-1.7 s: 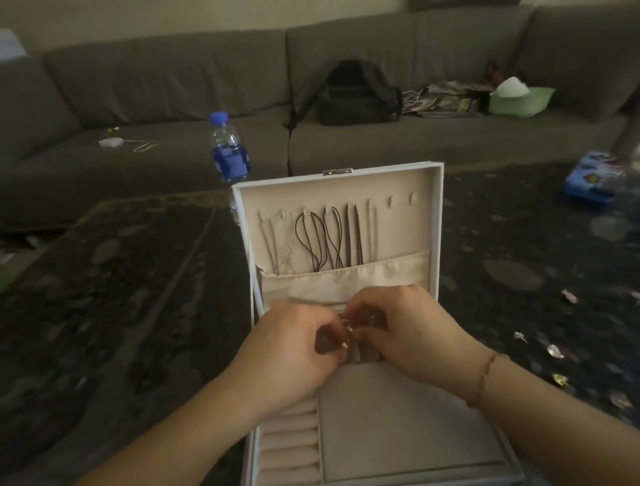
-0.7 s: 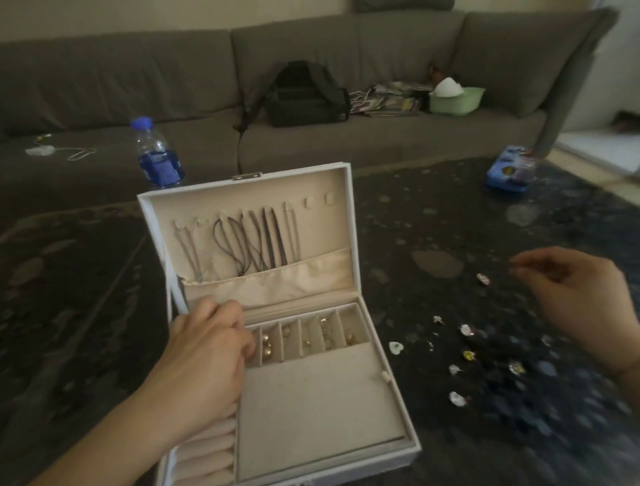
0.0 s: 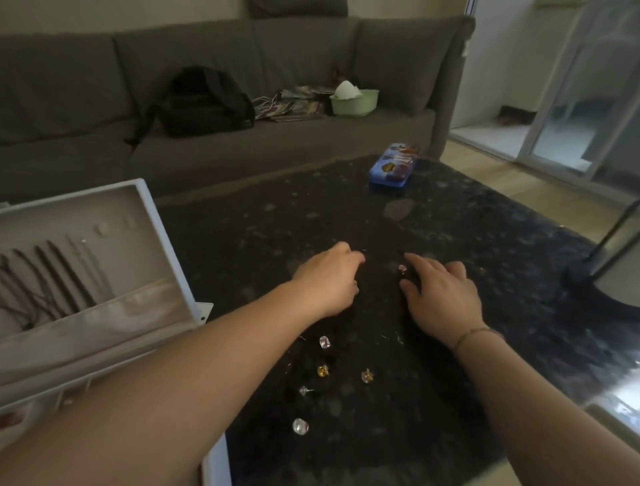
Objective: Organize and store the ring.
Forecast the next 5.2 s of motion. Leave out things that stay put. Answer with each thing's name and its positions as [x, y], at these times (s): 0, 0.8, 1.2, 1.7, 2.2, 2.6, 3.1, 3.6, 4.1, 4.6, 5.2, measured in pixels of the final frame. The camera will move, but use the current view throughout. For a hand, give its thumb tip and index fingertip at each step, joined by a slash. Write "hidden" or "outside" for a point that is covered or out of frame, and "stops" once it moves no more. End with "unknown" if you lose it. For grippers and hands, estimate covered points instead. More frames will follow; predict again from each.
pearl stud: [300, 427] [300, 427] [300, 427] [300, 427] [300, 427] [300, 427] [300, 427] [300, 427] [300, 425] [202, 433] [18, 449]
pinkish red stud: [331, 285] [225, 302] [34, 401] hidden hidden hidden hidden hidden hidden hidden outside
pinkish red stud: [402, 269] [278, 286] [42, 396] [34, 402] [26, 408] [21, 412] hidden hidden hidden hidden outside
left hand: [360, 286]/[366, 257] [221, 314]/[214, 310] [31, 406]/[17, 411] [2, 436]/[19, 438] outside/[3, 444] outside outside/[30, 427] outside/[42, 430] [25, 453]/[47, 423] [22, 439]/[44, 413] outside
right hand: [401, 276]/[406, 247] [270, 291]/[264, 277] [30, 404]/[7, 408] [59, 380]/[35, 379] [60, 392]/[67, 396] [18, 403]/[12, 415] [79, 339]/[70, 338] [288, 289]/[279, 296] [274, 441]/[279, 409] [273, 409]/[263, 422] [18, 449]/outside

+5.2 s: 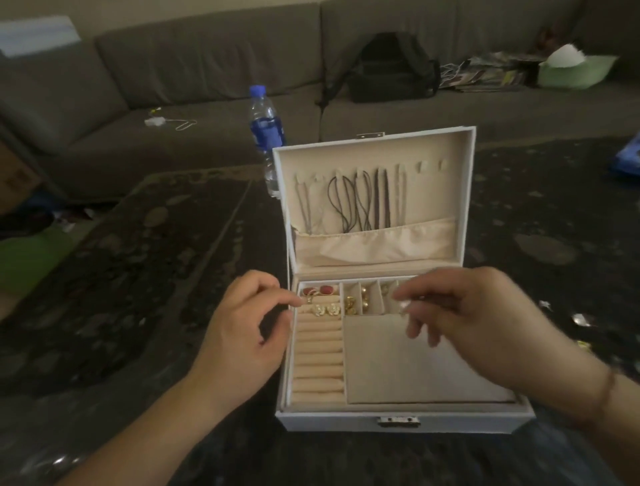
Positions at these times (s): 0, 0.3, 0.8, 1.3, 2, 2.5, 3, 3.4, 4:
pearl stud: [402, 307] [295, 311] hidden hidden [308, 328] stops
pearl stud: [580, 320] [580, 320] [580, 320] [580, 320] [580, 320] [580, 320] [578, 322] [355, 318] [314, 311]
left hand: [293, 314]/[299, 302] [296, 320]/[302, 301] [295, 323]/[301, 292] [299, 327]/[303, 296] [299, 335]/[304, 310] [309, 346]/[312, 335] [305, 345]/[317, 319] [319, 340]/[320, 320] [319, 316]/[318, 316]
right hand: [403, 307]/[387, 297] [302, 310]/[292, 300] [306, 321]/[306, 322] [316, 338]/[311, 326] [419, 265]/[408, 251] [608, 324]/[588, 303] [569, 322]/[575, 322] [356, 327]/[342, 319] [322, 320]/[308, 315]

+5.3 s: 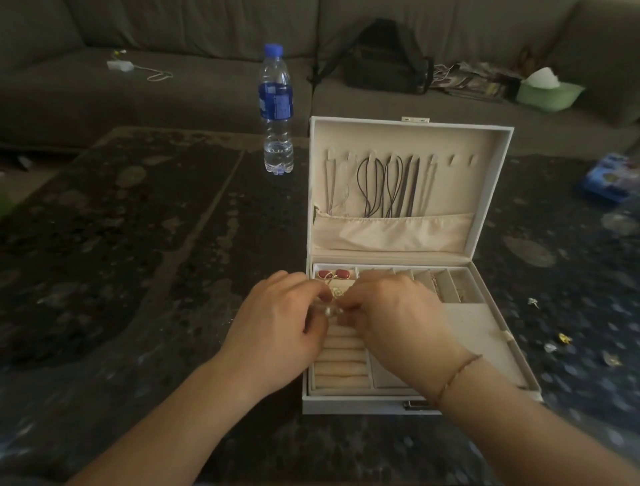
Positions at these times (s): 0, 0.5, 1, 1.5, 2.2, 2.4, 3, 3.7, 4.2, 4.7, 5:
pearl stud: [332, 311] [339, 311] [345, 312] [348, 313] stops
small silver stud: [533, 302] [533, 302] [533, 302] [533, 302] [622, 281] outside [521, 280] [351, 316] [349, 319] [347, 322] [353, 323]
small silver stud: [550, 348] [550, 348] [550, 348] [550, 348] [487, 320] [466, 311] [391, 278] [335, 309] [338, 313] [341, 316] [342, 318]
left hand: [325, 309]/[335, 298] [332, 317]/[336, 309] [341, 316]/[343, 291] [435, 347]/[429, 336] [568, 350]/[556, 338] [579, 351]/[570, 347] [393, 282]/[400, 279] [336, 317]/[343, 306] [338, 326]/[344, 319] [349, 330]/[365, 301] [345, 336]/[357, 306]
right hand: [331, 306]/[328, 300] [336, 300]/[332, 305] [349, 296]/[339, 300] [599, 302]/[577, 289] [623, 282]/[617, 275] outside [508, 291]/[514, 280] [353, 319]/[342, 316] [356, 318]/[342, 322] [357, 324]/[346, 320] [364, 323]/[353, 308]

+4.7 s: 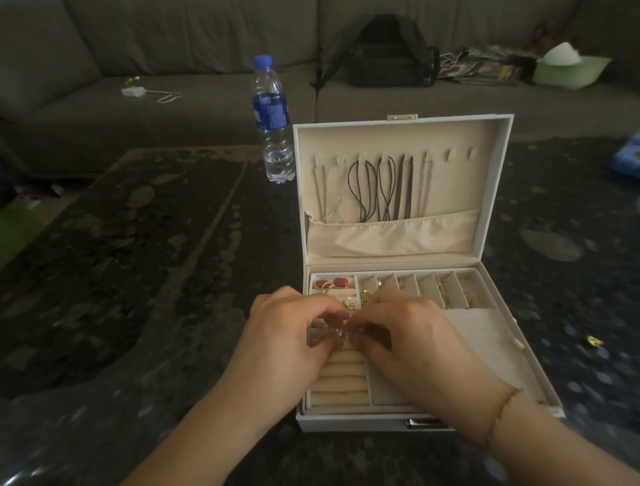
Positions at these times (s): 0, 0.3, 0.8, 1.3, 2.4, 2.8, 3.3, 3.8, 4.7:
gold amber stud: [595, 342] [595, 342] [595, 342] [595, 342] hidden hidden hidden [440, 293] [332, 326]
gold amber stud: hidden hidden hidden hidden hidden outside outside [552, 325] [347, 328]
left hand: [345, 343]/[359, 313] [342, 349]/[351, 318] [349, 319]/[358, 310] [350, 339]/[352, 341] [536, 369]/[520, 360] [616, 350]/[627, 321] [618, 333]/[639, 329] [480, 324]/[478, 309] [335, 329]/[331, 317]
right hand: [354, 337]/[343, 332] [362, 335]/[350, 319] [368, 332]/[348, 315] [367, 324]/[354, 309] [619, 350]/[609, 323] outside outside [557, 334]/[559, 332] [348, 329]/[351, 332]

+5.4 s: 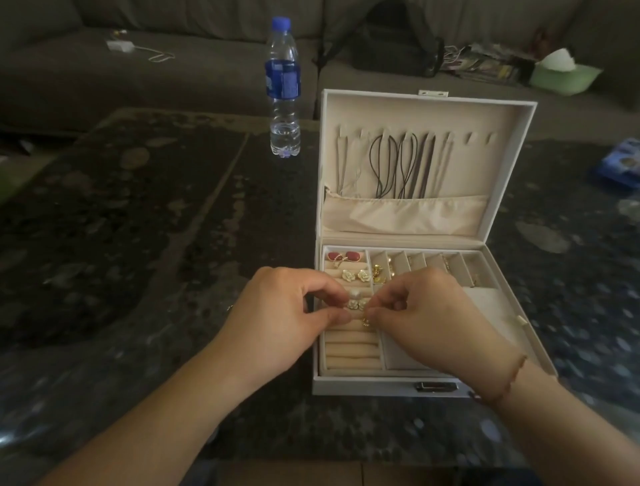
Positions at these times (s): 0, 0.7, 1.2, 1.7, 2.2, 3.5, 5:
gold amber stud: [359, 293] [362, 296] [367, 300] [365, 279] [358, 293] hidden hidden
left hand: [356, 314]/[357, 300] [366, 301]/[364, 246] [374, 313]/[374, 241] [356, 285]/[369, 291] [357, 292]/[356, 271] [335, 302]/[354, 295] [386, 314]/[382, 297]
right hand: [366, 306]/[365, 314] [370, 282]/[359, 295] [372, 309]/[360, 308] [357, 294]/[371, 273] [367, 303]/[362, 270] [356, 324]/[363, 318] [500, 304]/[502, 294]

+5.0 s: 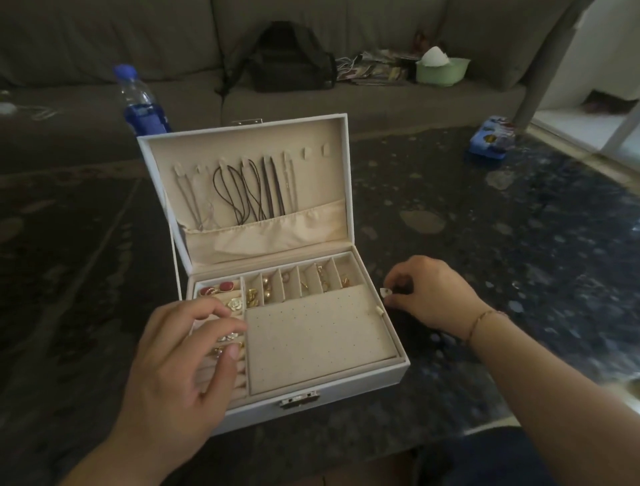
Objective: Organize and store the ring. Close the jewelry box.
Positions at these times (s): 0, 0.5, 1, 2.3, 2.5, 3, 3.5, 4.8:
white jewelry box: [270, 271] [270, 271] [270, 271] [270, 271] [270, 271] [270, 271] [281, 274] [290, 333]
white heart ring: [385, 293] [330, 269] hidden [219, 374] [218, 375] [212, 377] [218, 377] hidden
left hand: [234, 342]/[241, 324] [198, 339]/[213, 313] [211, 351]/[212, 329] [184, 336]/[194, 335] [184, 337]/[196, 337] [175, 316]/[186, 316] [140, 181]/[176, 183] [182, 379]/[178, 342]
right hand: [381, 295]/[383, 286] [329, 285]/[324, 267] [203, 351]/[210, 353] [209, 383]/[207, 368] [208, 387]/[209, 368] [198, 378]/[210, 369] [376, 149]/[346, 171] [379, 334]/[383, 291]

